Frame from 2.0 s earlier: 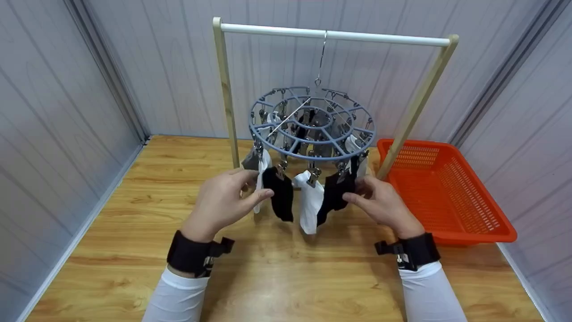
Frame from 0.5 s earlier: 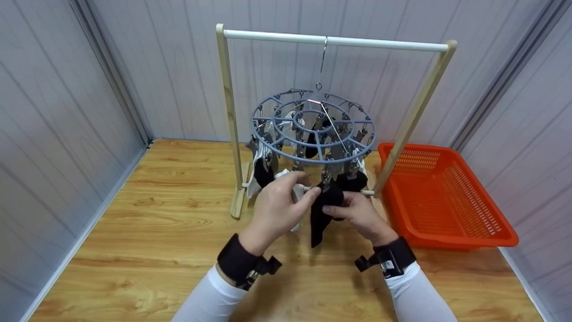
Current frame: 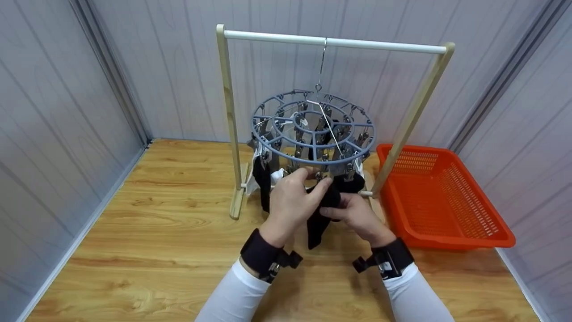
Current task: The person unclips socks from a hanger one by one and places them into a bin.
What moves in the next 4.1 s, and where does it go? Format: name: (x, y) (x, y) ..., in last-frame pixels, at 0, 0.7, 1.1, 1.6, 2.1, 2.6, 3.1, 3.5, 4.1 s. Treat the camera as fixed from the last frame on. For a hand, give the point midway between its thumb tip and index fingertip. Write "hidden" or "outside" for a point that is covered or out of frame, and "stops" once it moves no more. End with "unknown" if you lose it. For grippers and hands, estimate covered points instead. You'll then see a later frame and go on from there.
black sock: (321, 215) (320, 214) (318, 213) (319, 215) (329, 220) (344, 221) (367, 205) (387, 191) (405, 184)
left hand: (320, 174) (320, 174) (317, 175) (316, 180) (317, 182) (318, 178) (318, 173) (315, 174) (301, 162)
right hand: (317, 206) (317, 206) (316, 203) (317, 202) (326, 203) (341, 206) (364, 190) (386, 171) (409, 162)

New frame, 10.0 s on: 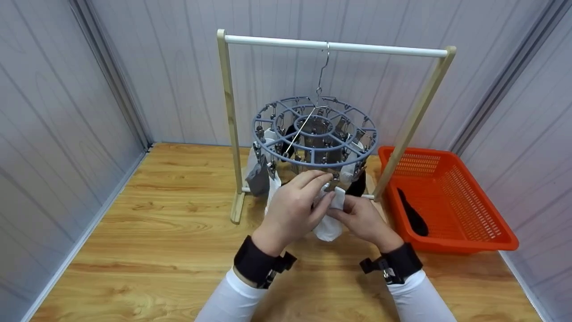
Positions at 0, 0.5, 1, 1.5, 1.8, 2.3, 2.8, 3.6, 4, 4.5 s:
white sock: (329, 216) (330, 219) (328, 219) (327, 218) (327, 218) (329, 221) (330, 223) (343, 222) (352, 219) (367, 213)
right hand: (322, 206) (321, 205) (321, 210) (320, 208) (321, 207) (323, 209) (323, 208) (336, 208) (346, 204) (360, 198)

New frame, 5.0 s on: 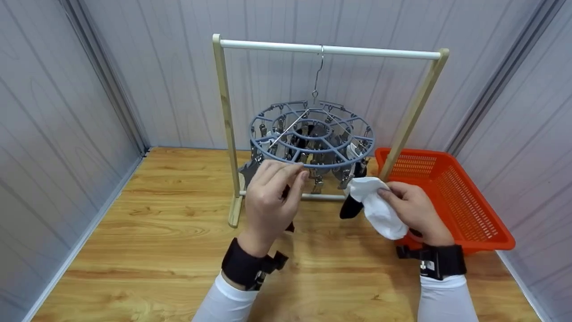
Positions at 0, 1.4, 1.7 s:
white sock: (379, 208) (412, 214) (412, 214)
right hand: (374, 190) (416, 189) (419, 185)

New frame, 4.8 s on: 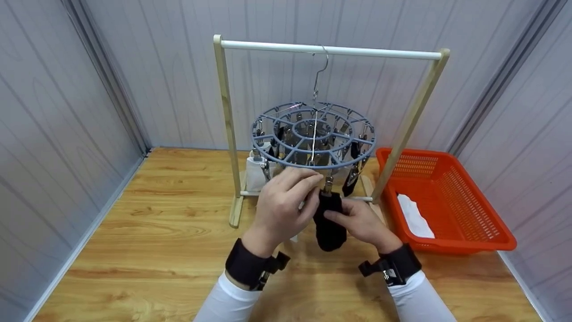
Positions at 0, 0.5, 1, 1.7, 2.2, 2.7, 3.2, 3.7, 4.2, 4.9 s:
black sock: (330, 221) (330, 224) (330, 225) (329, 226) (330, 226) (332, 227) (334, 227) (338, 225) (349, 219) (365, 210)
left hand: (318, 180) (323, 184) (325, 178) (324, 180) (325, 183) (324, 181) (324, 183) (323, 182) (323, 181) (303, 167)
right hand: (321, 211) (318, 213) (318, 215) (319, 215) (320, 212) (321, 213) (321, 214) (328, 214) (347, 208) (357, 197)

